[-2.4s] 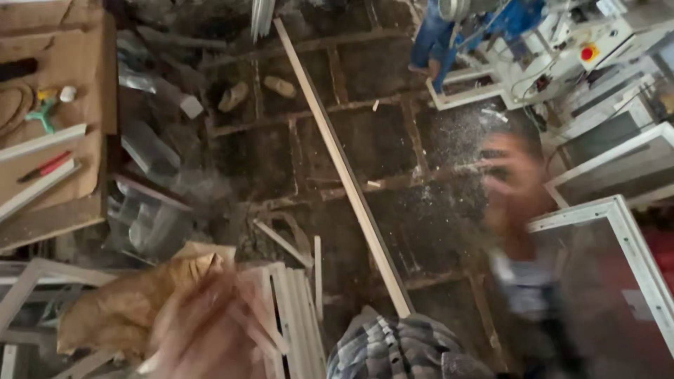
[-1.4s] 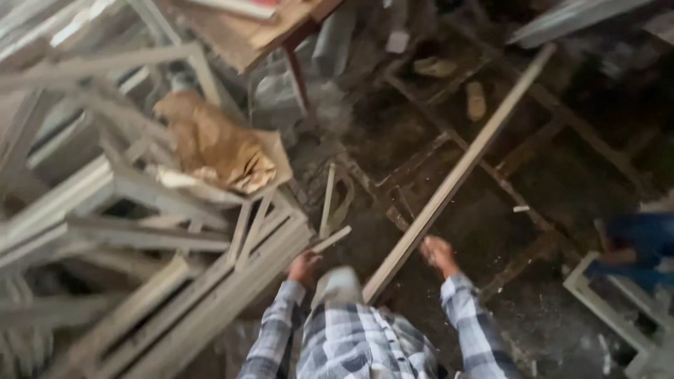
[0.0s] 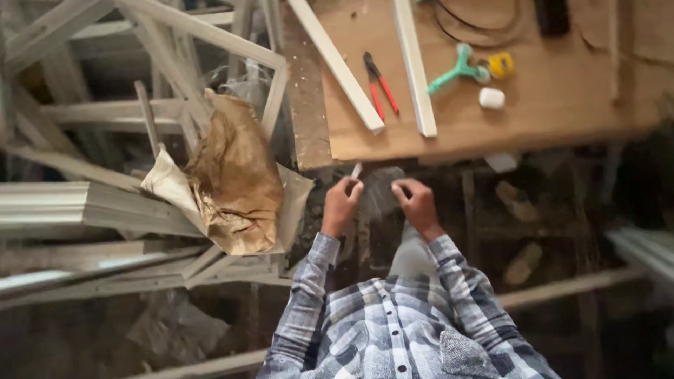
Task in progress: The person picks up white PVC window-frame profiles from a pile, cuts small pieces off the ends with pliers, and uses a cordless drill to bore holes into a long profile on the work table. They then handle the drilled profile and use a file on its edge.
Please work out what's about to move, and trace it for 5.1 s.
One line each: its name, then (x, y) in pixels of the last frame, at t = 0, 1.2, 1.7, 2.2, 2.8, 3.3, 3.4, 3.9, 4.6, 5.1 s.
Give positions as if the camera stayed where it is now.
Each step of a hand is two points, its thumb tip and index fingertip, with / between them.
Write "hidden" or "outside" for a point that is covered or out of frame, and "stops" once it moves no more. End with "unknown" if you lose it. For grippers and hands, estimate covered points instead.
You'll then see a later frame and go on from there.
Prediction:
red-handled pliers: (378, 84) (360, 96) (362, 105) (370, 106) (397, 75) (393, 134) (394, 136) (396, 142) (394, 149) (391, 144)
short white PVC profile: (335, 61) (298, 85) (320, 87) (335, 90) (334, 74) (285, 108) (284, 105) (290, 95) (274, 104) (260, 105)
left hand: (360, 185)/(358, 183) (314, 125)/(332, 125) (367, 127)/(373, 129) (364, 130)/(370, 143) (343, 98)/(373, 102) (324, 100)/(335, 105) (326, 97)/(330, 98) (338, 104)/(330, 103) (321, 111)/(322, 109) (316, 111)/(321, 111)
right hand: (393, 187)/(395, 183) (357, 108)/(353, 107) (373, 119)/(368, 120) (395, 127)/(369, 116) (413, 116)/(407, 98) (427, 158)/(386, 141) (428, 159)/(387, 140) (423, 158)/(389, 134) (425, 162)/(390, 138) (422, 157)/(389, 135)

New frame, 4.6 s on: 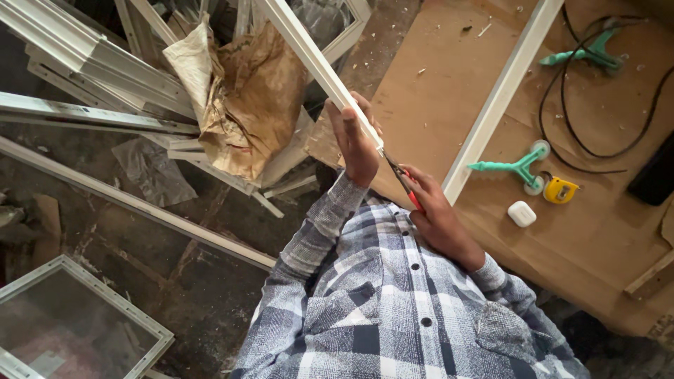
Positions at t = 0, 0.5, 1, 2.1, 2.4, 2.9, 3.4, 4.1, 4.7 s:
red-handled pliers: (401, 179) (400, 174) (398, 173) (403, 182) (398, 187) (409, 187) (438, 180) (473, 141) (475, 139)
short white PVC profile: (314, 61) (298, 53) (298, 56) (345, 69) (363, 71) (382, 71) (332, 86) (400, 55) (435, 45)
left hand: (344, 112)/(355, 101) (340, 109)/(351, 104) (332, 106)/(348, 105) (363, 105)/(358, 94) (381, 105)/(373, 92) (390, 108)/(395, 88) (348, 113)/(344, 94) (421, 173)/(436, 167) (414, 153)/(431, 149)
right hand: (417, 213)/(400, 172) (415, 208)/(400, 170) (415, 201)/(407, 184) (419, 197)/(412, 177) (406, 206)/(399, 192) (424, 236)/(402, 220) (437, 206)/(427, 179) (452, 157)/(447, 132) (472, 188)/(454, 140)

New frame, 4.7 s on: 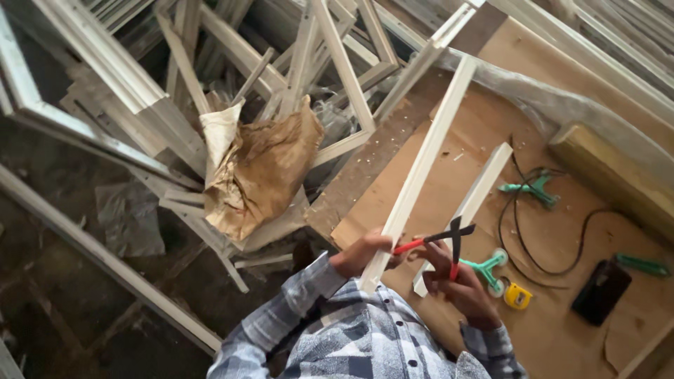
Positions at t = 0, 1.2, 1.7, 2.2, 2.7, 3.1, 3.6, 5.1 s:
red-handled pliers: (442, 243) (418, 257) (394, 259) (393, 258) (387, 252) (383, 256) (387, 265) (481, 291)
short white PVC profile: (419, 171) (363, 165) (359, 163) (341, 161) (337, 162) (335, 162) (350, 164) (356, 192)
left hand: (395, 243)/(408, 244) (378, 199)/(387, 206) (375, 190)/(376, 202) (368, 195)/(359, 183) (363, 196)/(353, 184) (362, 198)/(351, 184) (371, 200)/(362, 185) (357, 223)/(356, 209)
right hand: (437, 283)/(426, 241) (421, 262)/(406, 246) (401, 292)/(383, 254) (401, 289)/(382, 254) (404, 285)/(386, 262) (398, 282)/(392, 277) (393, 284)/(385, 275) (469, 288)/(470, 278)

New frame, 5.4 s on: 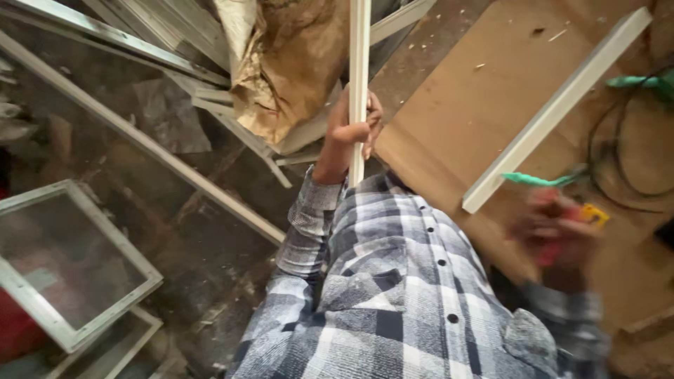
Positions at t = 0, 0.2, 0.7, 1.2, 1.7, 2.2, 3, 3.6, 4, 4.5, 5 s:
red-handled pliers: (550, 223) (436, 180) (456, 154) (494, 144) (502, 149) (494, 119) (496, 115) (495, 111) (494, 107) (507, 126) (502, 209)
short white PVC profile: (359, 84) (395, 67) (436, 57) (543, 73) (495, 106) (451, 98) (468, 95) (473, 91) (475, 89) (513, 67) (526, 30)
left hand: (368, 129)/(370, 106) (388, 140)/(401, 111) (398, 169)/(414, 143) (460, 150)/(464, 117) (491, 135)/(475, 108) (464, 101)/(461, 91) (479, 104)/(476, 92) (481, 103)/(479, 89) (484, 99)/(477, 89) (510, 93)/(477, 83) (591, 73)/(586, 42)
right hand: (548, 230)/(531, 210) (441, 205)/(428, 189) (461, 190)/(435, 158) (477, 184)/(474, 131) (482, 194)/(490, 131) (474, 170)/(487, 112) (475, 159)/(531, 84) (467, 153)/(535, 84) (470, 145)/(540, 82) (479, 155)/(518, 106) (495, 223)/(497, 194)

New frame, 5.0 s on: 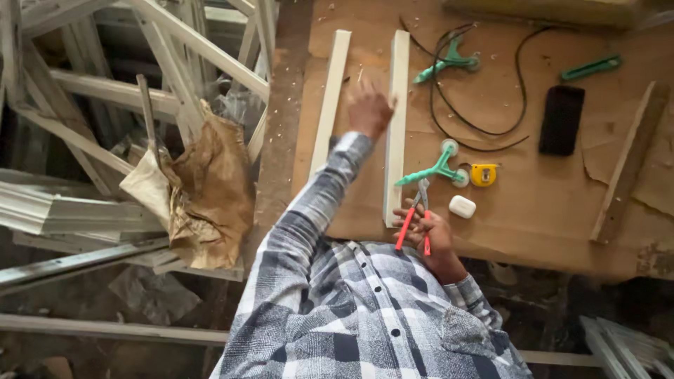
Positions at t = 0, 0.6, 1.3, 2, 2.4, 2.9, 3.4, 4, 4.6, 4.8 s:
red-handled pliers: (417, 213) (400, 195) (291, 176) (280, 178) (274, 179) (274, 183) (292, 158) (292, 155) (266, 162) (266, 159)
short white PVC profile: (397, 128) (353, 117) (238, 187) (243, 189) (240, 190) (229, 190) (211, 184) (224, 180) (237, 166) (238, 166)
left hand: (394, 91)/(375, 76) (364, 106)/(343, 78) (280, 170)/(269, 165) (280, 178)/(269, 165) (276, 181)/(264, 166) (263, 180)/(251, 165) (249, 168)/(240, 169) (260, 164)/(256, 164) (274, 157)/(267, 151) (273, 156)/(268, 147)
right hand: (417, 227)/(407, 203) (403, 231)/(387, 198) (319, 186)/(289, 138) (306, 198)/(269, 149) (310, 195)/(266, 149) (313, 208)/(257, 175) (322, 205)/(280, 163) (328, 204)/(278, 150) (314, 193)/(256, 140) (310, 196)/(257, 139)

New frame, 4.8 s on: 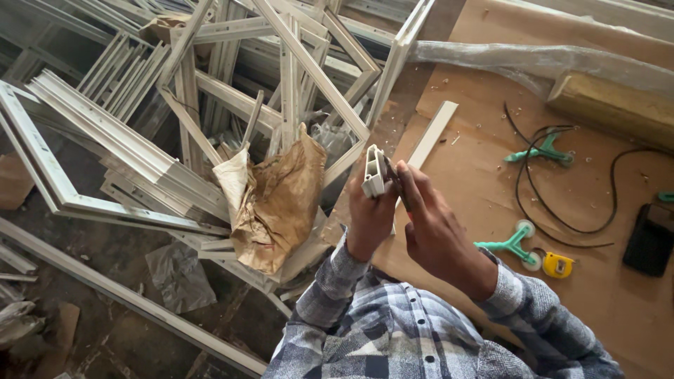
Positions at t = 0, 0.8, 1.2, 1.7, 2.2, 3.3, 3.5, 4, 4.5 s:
red-handled pliers: (397, 180) (390, 168) (383, 184) (425, 202) (423, 191) (426, 168) (417, 171) (417, 176) (420, 168)
short white PVC profile: (376, 178) (370, 182) (368, 198) (382, 208) (385, 205) (395, 192) (393, 192) (396, 192) (399, 192)
left hand: (394, 181)/(392, 173) (387, 182)/(387, 173) (382, 194)/(384, 190) (392, 205)/(391, 197) (399, 190)/(401, 187) (402, 171)/(409, 172) (400, 171)/(407, 173) (403, 167)/(407, 170) (410, 170)/(407, 173)
right hand: (416, 224)/(405, 161) (413, 199)/(394, 157) (412, 212)/(384, 166) (444, 257)/(405, 191) (428, 239)/(415, 180) (438, 221)/(422, 163) (429, 219)/(419, 159) (434, 217)/(421, 155) (433, 204)/(425, 142)

